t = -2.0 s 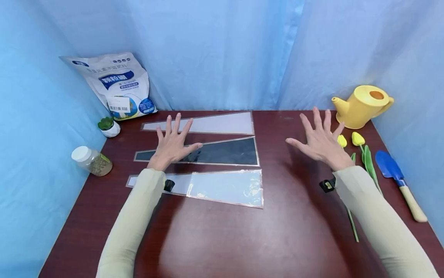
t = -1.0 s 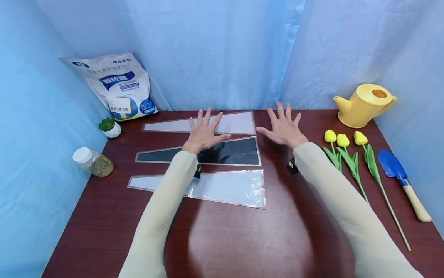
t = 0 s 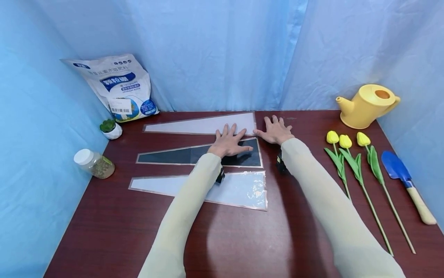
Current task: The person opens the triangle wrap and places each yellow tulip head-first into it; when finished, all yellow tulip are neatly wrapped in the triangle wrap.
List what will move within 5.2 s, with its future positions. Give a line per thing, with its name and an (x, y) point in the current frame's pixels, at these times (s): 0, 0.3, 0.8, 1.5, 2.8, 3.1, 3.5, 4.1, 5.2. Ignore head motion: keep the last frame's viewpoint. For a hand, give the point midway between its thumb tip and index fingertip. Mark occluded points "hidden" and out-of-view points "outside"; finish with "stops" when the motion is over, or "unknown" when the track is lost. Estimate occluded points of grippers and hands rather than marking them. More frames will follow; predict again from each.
right hand: (263, 124) (264, 125) (263, 124) (257, 124) (255, 115) (257, 110) (256, 110) (250, 114) (255, 123)

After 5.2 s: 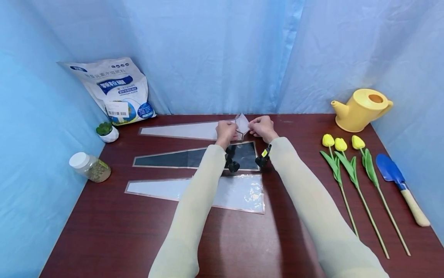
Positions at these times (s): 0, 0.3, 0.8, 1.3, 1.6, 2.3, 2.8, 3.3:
right hand: (252, 126) (253, 128) (254, 128) (257, 123) (267, 121) (304, 122) (345, 133) (379, 149)

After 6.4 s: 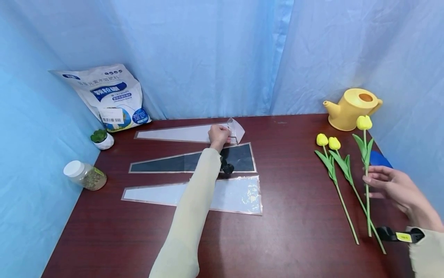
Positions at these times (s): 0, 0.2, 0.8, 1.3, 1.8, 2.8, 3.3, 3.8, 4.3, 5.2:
yellow tulip: hidden (364, 164) (353, 159) (342, 151) (333, 144) (325, 138) (315, 130) (306, 124) (294, 120) (283, 117)
left hand: (234, 132) (234, 132) (234, 132) (234, 132) (234, 132) (234, 132) (234, 132) (235, 131) (235, 129) (241, 125)

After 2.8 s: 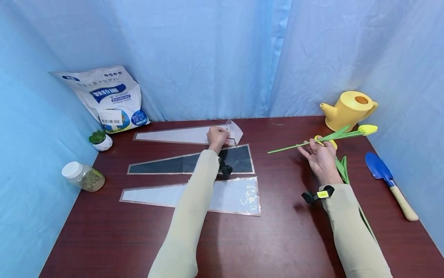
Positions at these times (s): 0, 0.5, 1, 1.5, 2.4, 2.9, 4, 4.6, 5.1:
white triangular flower wrap: (195, 135) (195, 135) (197, 135) (197, 135) (199, 134) (202, 133) stops
yellow tulip: (322, 140) (312, 131) (303, 126) (292, 122) (280, 119) (272, 118) (264, 121) (255, 122) (252, 122)
left hand: (232, 134) (232, 133) (233, 133) (234, 131) (239, 127) (242, 125) (245, 125) stops
right hand: (314, 140) (305, 131) (297, 125) (286, 122) (277, 118) (275, 115) (275, 116) (275, 116) (271, 116)

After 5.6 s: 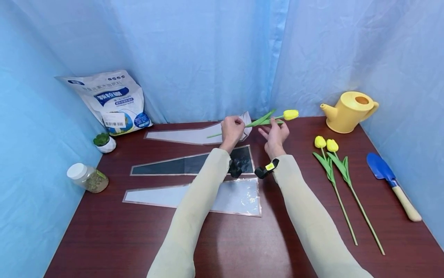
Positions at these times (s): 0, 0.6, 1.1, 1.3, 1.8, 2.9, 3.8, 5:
yellow tulip: (252, 124) (249, 125) (247, 125) (248, 126) (248, 126) (240, 129) (238, 129) (233, 132)
left hand: (247, 124) (247, 123) (248, 122) (247, 122) (251, 121) (237, 122) (234, 129) (233, 128)
right hand: (274, 118) (269, 120) (265, 119) (267, 120) (261, 121) (264, 122) (264, 121) (273, 117)

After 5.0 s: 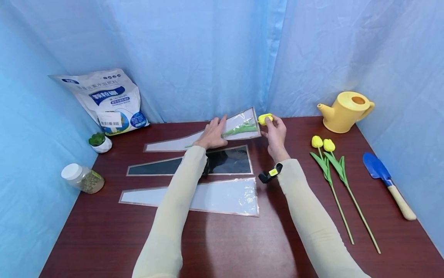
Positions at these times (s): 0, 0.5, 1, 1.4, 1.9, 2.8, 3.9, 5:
yellow tulip: (230, 132) (228, 131) (224, 133) (221, 133) (215, 133) (209, 133) stops
left hand: (230, 128) (231, 127) (231, 125) (230, 126) (228, 126) (219, 129) (223, 124) (244, 160)
right hand: (270, 117) (266, 119) (260, 121) (257, 126) (254, 131) (250, 134) (268, 127) (255, 158)

